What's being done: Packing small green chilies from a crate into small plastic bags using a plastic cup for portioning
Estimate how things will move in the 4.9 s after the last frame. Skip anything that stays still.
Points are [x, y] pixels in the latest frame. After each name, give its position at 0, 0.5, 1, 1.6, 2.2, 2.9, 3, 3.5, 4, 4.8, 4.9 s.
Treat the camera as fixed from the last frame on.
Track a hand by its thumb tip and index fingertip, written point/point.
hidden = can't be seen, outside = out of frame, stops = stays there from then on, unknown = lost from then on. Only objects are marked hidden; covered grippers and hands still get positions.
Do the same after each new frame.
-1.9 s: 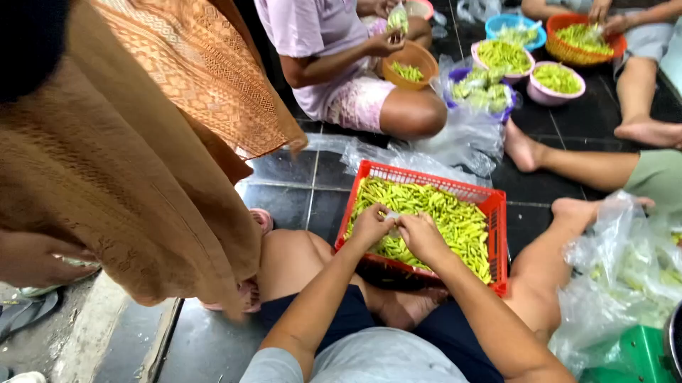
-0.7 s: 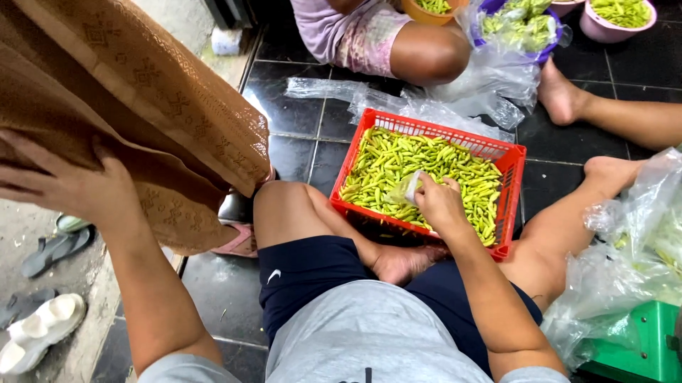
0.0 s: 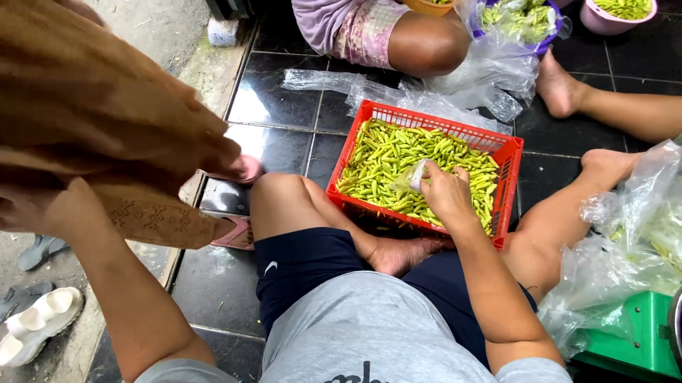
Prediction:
small clear plastic bag: [410, 178] [423, 176] [403, 180] [396, 176] [390, 175] [390, 177] [389, 176] [392, 175] [388, 175] [392, 172] [390, 169]
left hand: [41, 154]/[4, 172] [236, 203]/[234, 195] [402, 218]/[392, 157] [413, 186]/[404, 167] [407, 182]/[397, 167] [409, 184]/[398, 171] [409, 184]/[399, 169] [408, 184]/[397, 166] [409, 187]/[398, 167] [387, 157]/[385, 156] [385, 155]/[383, 155]
right hand: [424, 183]/[425, 163] [430, 181]/[430, 163] [415, 183]/[408, 169] [413, 215]/[412, 183] [417, 201]/[413, 189] [400, 172]/[394, 165] [401, 172]/[393, 166] [402, 168]/[392, 161] [396, 173]/[392, 165] [411, 152]/[406, 149] [420, 151]/[414, 143]

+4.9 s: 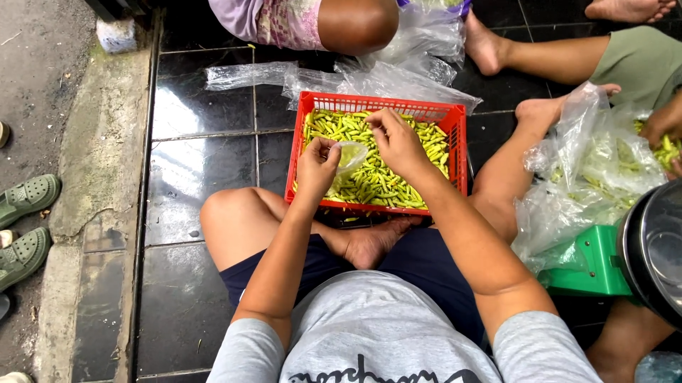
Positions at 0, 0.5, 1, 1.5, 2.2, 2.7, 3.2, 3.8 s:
small clear plastic bag: [347, 161] [341, 165] [349, 158] [362, 154] [362, 159] [361, 155] [372, 157] [389, 206]
left hand: [339, 147]/[337, 147] [330, 154]/[328, 152] [338, 146]/[335, 149] [353, 137]/[352, 138] [351, 138]/[352, 139] [356, 133]/[357, 133] [331, 124]/[343, 125] [376, 236]/[378, 228]
right hand: [374, 135]/[366, 129] [358, 191]/[355, 171] [377, 163]/[373, 151] [364, 137]/[363, 122] [372, 141]/[360, 134] [366, 148]/[363, 138] [376, 145]/[384, 143] [442, 183]/[444, 157]

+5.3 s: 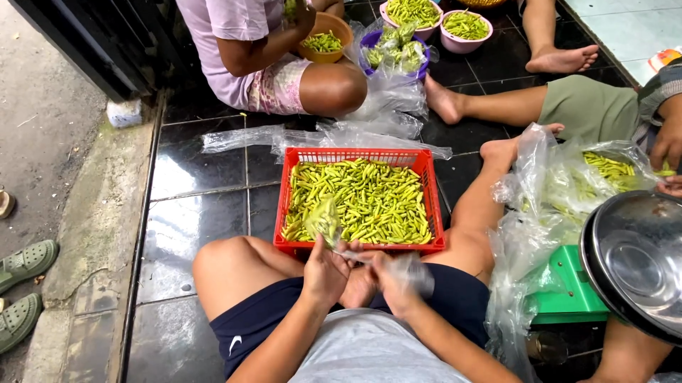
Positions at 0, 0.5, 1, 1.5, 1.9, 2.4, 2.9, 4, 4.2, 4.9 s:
small clear plastic bag: [332, 229] [379, 266] [378, 277] [372, 268] [372, 276] [379, 268] [375, 275] hidden hidden hidden
red plastic crate of green chilies: [359, 202] [359, 202] [359, 202] [359, 202] [359, 202] [359, 202] [359, 202] [355, 199] [350, 199] [347, 192]
left hand: [321, 231]/[345, 242] [372, 290]/[387, 256] [362, 260]/[345, 227] [369, 273]/[359, 229] [371, 270]/[373, 248] [377, 270]/[375, 259] [373, 267]/[370, 245] [319, 227]/[313, 218] [316, 227]/[315, 221] [315, 224]/[316, 224]
right hand: [367, 257]/[358, 258] [367, 264]/[358, 258] [372, 260]/[365, 255] [371, 271]/[378, 239] [372, 259]/[377, 260] [377, 257]/[387, 255] [371, 291]/[369, 253] [381, 127]/[395, 111] [379, 137]/[390, 117] [366, 162]/[357, 122]

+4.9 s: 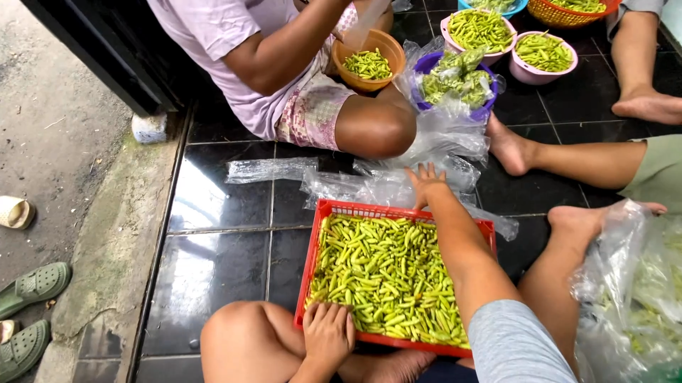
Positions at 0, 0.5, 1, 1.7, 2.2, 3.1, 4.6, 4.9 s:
large crumpled clear plastic bag: [384, 189] [385, 192] [433, 177] [574, 314] [613, 360] outside stops
left hand: [350, 314]/[351, 311] [351, 314]/[354, 303] [354, 317]/[357, 308] [354, 315]/[355, 313] [357, 320]/[353, 322] outside outside outside
right hand: [412, 218]/[406, 166] [398, 216]/[394, 201] [460, 196]/[462, 185] [586, 364]/[606, 361] [596, 299]/[648, 299] outside/[564, 360] outside outside

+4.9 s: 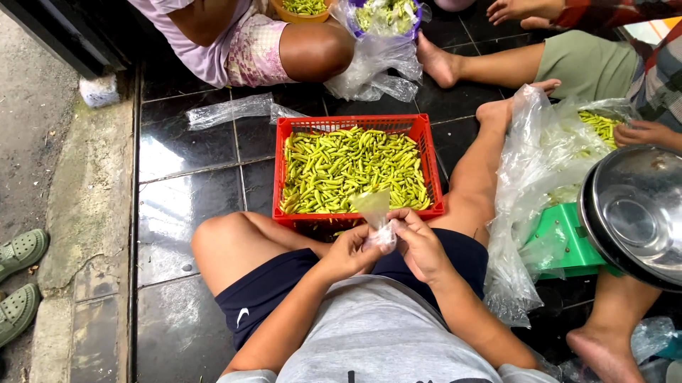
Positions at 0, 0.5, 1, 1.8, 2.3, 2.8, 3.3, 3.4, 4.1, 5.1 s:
small clear plastic bag: [376, 218] [389, 212] [379, 215] [378, 236] [357, 205] [326, 182] [332, 178] [332, 177] [332, 176] [327, 183]
left hand: [384, 247]/[378, 245] [363, 236]/[358, 232] [365, 235]/[364, 225] [372, 231]/[365, 231] [369, 227]/[364, 180] [342, 185]/[321, 165] [348, 185]/[329, 162] [348, 185]/[330, 163] [348, 181]/[330, 163] [346, 184]/[328, 168]
right hand: [395, 223]/[390, 214] [388, 229]/[385, 231] [388, 234]/[388, 223] [381, 235]/[385, 212] [359, 213]/[356, 204] [381, 173]/[401, 165] [363, 175]/[382, 162] [362, 175]/[380, 161] [354, 165]/[350, 156] [327, 171]/[305, 170]

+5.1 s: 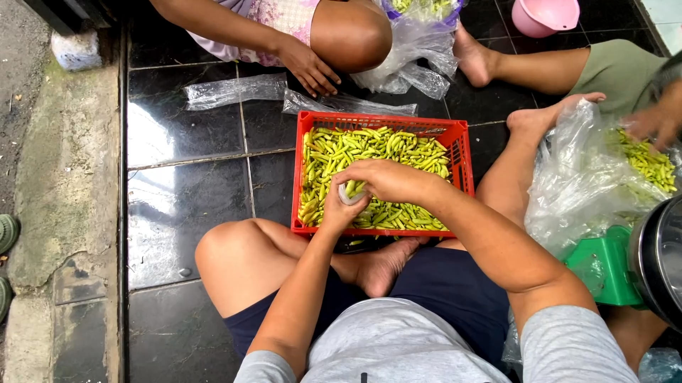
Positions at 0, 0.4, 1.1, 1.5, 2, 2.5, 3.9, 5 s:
left hand: [372, 196]/[352, 174] [369, 197]/[344, 172] [368, 199]/[344, 172] [373, 202]/[351, 172] [370, 195]/[345, 163] [372, 191]/[353, 166] [371, 193]/[347, 167] [352, 176]/[340, 172]
right hand: [361, 187]/[336, 184] [359, 186]/[348, 174] [356, 184]/[354, 182] [385, 173]/[378, 161] [360, 196]/[374, 169] [378, 186]/[379, 175] [364, 180]/[354, 178] [356, 170]/[358, 163]

